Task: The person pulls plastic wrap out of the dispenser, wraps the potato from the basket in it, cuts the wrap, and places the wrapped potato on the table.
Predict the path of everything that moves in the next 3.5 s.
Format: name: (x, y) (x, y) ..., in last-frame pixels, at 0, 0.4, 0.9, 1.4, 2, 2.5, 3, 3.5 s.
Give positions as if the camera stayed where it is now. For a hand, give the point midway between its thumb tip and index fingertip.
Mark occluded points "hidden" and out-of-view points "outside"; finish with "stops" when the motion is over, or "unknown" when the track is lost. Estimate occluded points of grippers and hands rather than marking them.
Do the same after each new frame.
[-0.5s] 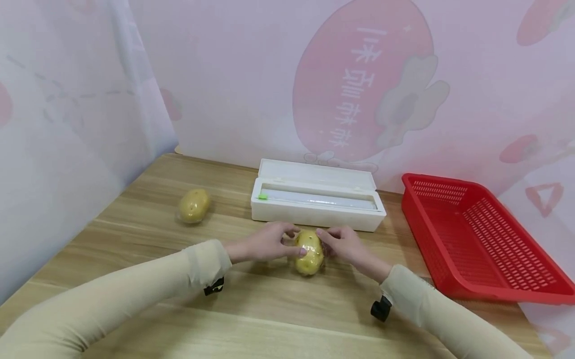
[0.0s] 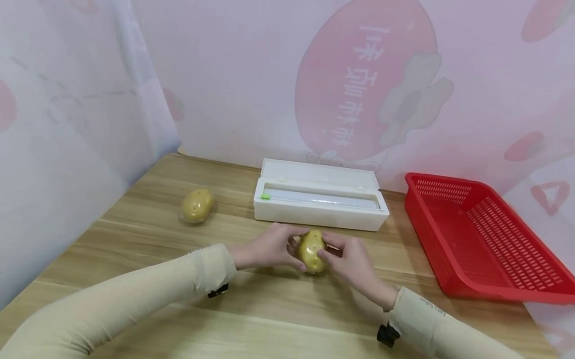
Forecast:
plastic-wrapped potato: (312, 251) (314, 250) (314, 250) (314, 251) (315, 251) (314, 251) (305, 247) (245, 230)
left hand: (301, 249) (302, 250) (299, 248) (298, 250) (299, 250) (306, 250) (296, 244) (243, 230)
right hand: (309, 242) (311, 248) (314, 248) (316, 247) (317, 248) (316, 251) (317, 250) (323, 246)

